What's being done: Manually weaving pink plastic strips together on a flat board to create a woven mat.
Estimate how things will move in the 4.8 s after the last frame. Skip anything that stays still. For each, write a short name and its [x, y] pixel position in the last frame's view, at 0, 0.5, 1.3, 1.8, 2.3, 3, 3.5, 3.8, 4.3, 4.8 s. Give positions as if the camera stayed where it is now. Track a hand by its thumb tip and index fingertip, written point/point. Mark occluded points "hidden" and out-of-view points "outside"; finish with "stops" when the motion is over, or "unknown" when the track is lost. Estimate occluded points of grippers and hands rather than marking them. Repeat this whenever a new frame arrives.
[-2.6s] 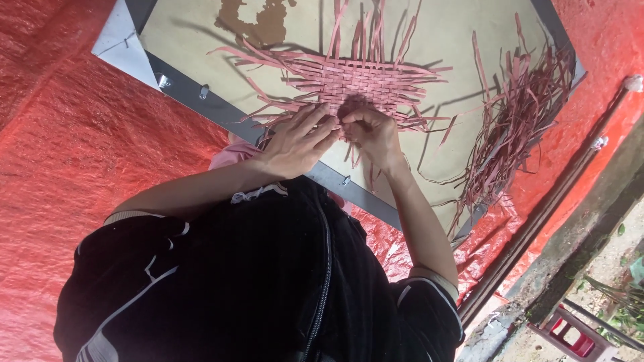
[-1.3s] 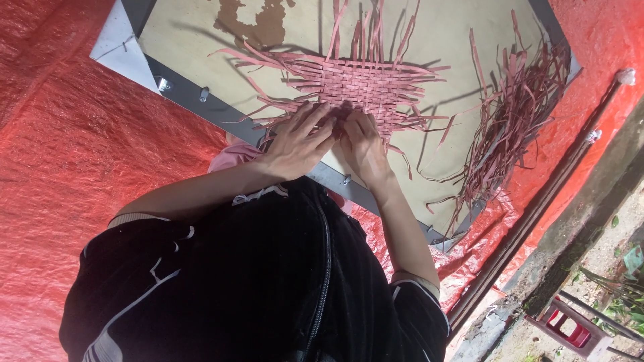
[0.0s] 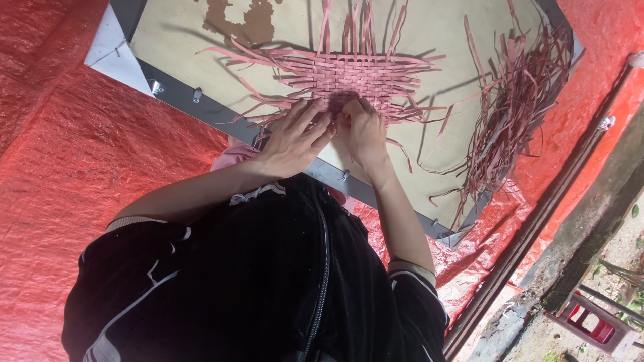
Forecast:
right hand: [344, 118]/[347, 116] [337, 124]/[335, 123] [342, 128]/[342, 120] [343, 124]/[342, 119] [343, 126]/[340, 116] [342, 120]/[343, 119] [348, 121]/[346, 114] [345, 120]/[341, 111] [343, 122]/[339, 112] [341, 126]/[345, 110]

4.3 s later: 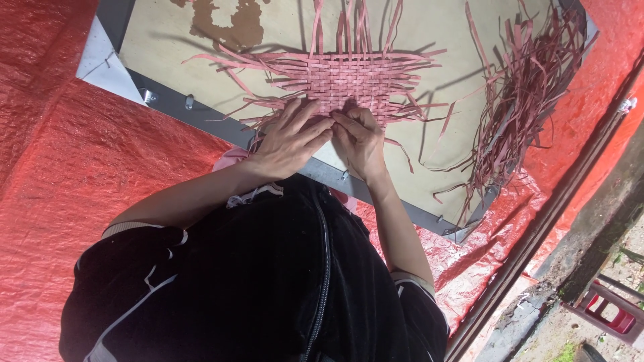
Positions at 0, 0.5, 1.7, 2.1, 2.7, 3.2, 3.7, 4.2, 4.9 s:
pink woven strip mat: [345, 85] [346, 87] [351, 90] [353, 88] [358, 90] [355, 88] [353, 88] [352, 89] [349, 92]
left hand: [319, 138]/[329, 132] [329, 134]/[326, 133] [333, 110]/[339, 119] [331, 102]/[341, 109] [328, 95]/[334, 96] [328, 113]/[333, 104] [331, 112]/[328, 105] [331, 112]/[328, 107] [323, 107]/[330, 110]
right hand: [338, 123]/[332, 113] [335, 127]/[338, 111] [336, 136]/[354, 123] [335, 135]/[357, 129] [336, 134]/[350, 121] [340, 123]/[340, 115] [335, 121]/[339, 119] [337, 116]/[340, 116] [343, 115]/[335, 110]

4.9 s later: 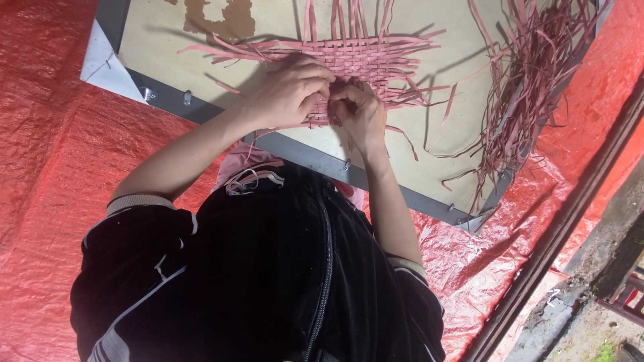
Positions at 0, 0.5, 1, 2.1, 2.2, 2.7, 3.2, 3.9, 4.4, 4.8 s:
left hand: [318, 95]/[326, 98] [319, 130]/[323, 123] [318, 115]/[308, 107] [314, 112]/[315, 109] [315, 111]/[317, 109] [332, 116]/[325, 103] [321, 123]/[319, 116] [324, 113]/[317, 109] [311, 130]/[310, 121] [321, 124]/[310, 120]
right hand: [340, 103]/[331, 97] [345, 114]/[335, 102] [344, 113]/[338, 102] [343, 116]/[340, 98] [343, 117]/[339, 99] [334, 120]/[337, 114] [336, 126]/[336, 114] [347, 122]/[338, 107] [341, 124]/[334, 109] [336, 125]/[332, 109]

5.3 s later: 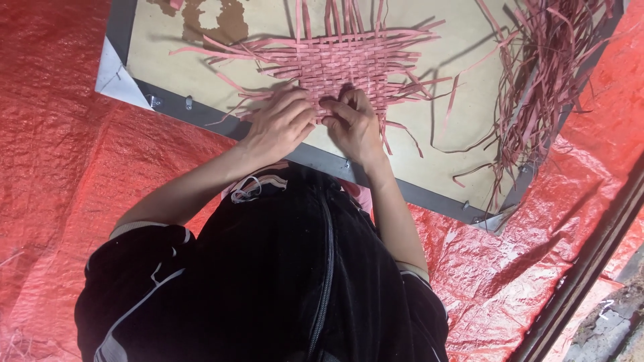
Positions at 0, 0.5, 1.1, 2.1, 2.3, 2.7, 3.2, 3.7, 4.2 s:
left hand: [316, 120]/[314, 113] [309, 120]/[299, 98] [305, 123]/[296, 92] [295, 115]/[291, 57] [297, 117]/[293, 58] [290, 77]/[287, 65] [280, 66]/[286, 63] [287, 62]/[290, 53] [297, 63]/[295, 54]
right hand: [323, 116]/[324, 106] [311, 122]/[321, 108] [308, 124]/[320, 93] [299, 114]/[300, 68] [300, 113]/[299, 67] [298, 115]/[300, 67] [298, 119]/[302, 67] [304, 127]/[303, 64] [304, 131]/[317, 68]

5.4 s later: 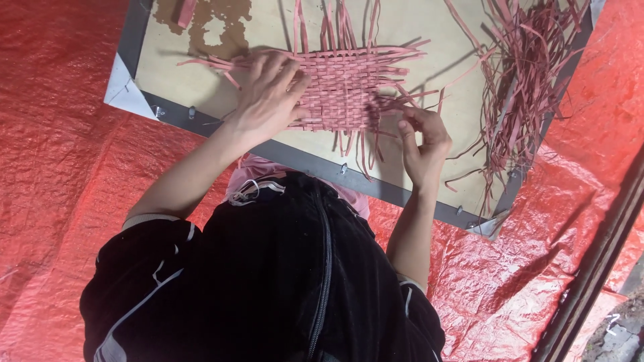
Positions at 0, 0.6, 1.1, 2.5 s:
left hand: [307, 113]/[306, 71] [298, 108]/[288, 78] [296, 108]/[289, 79] [256, 84]/[259, 80]
right hand: [404, 121]/[403, 112] [303, 109]/[306, 81] [296, 105]/[300, 76] [299, 113]/[300, 79]

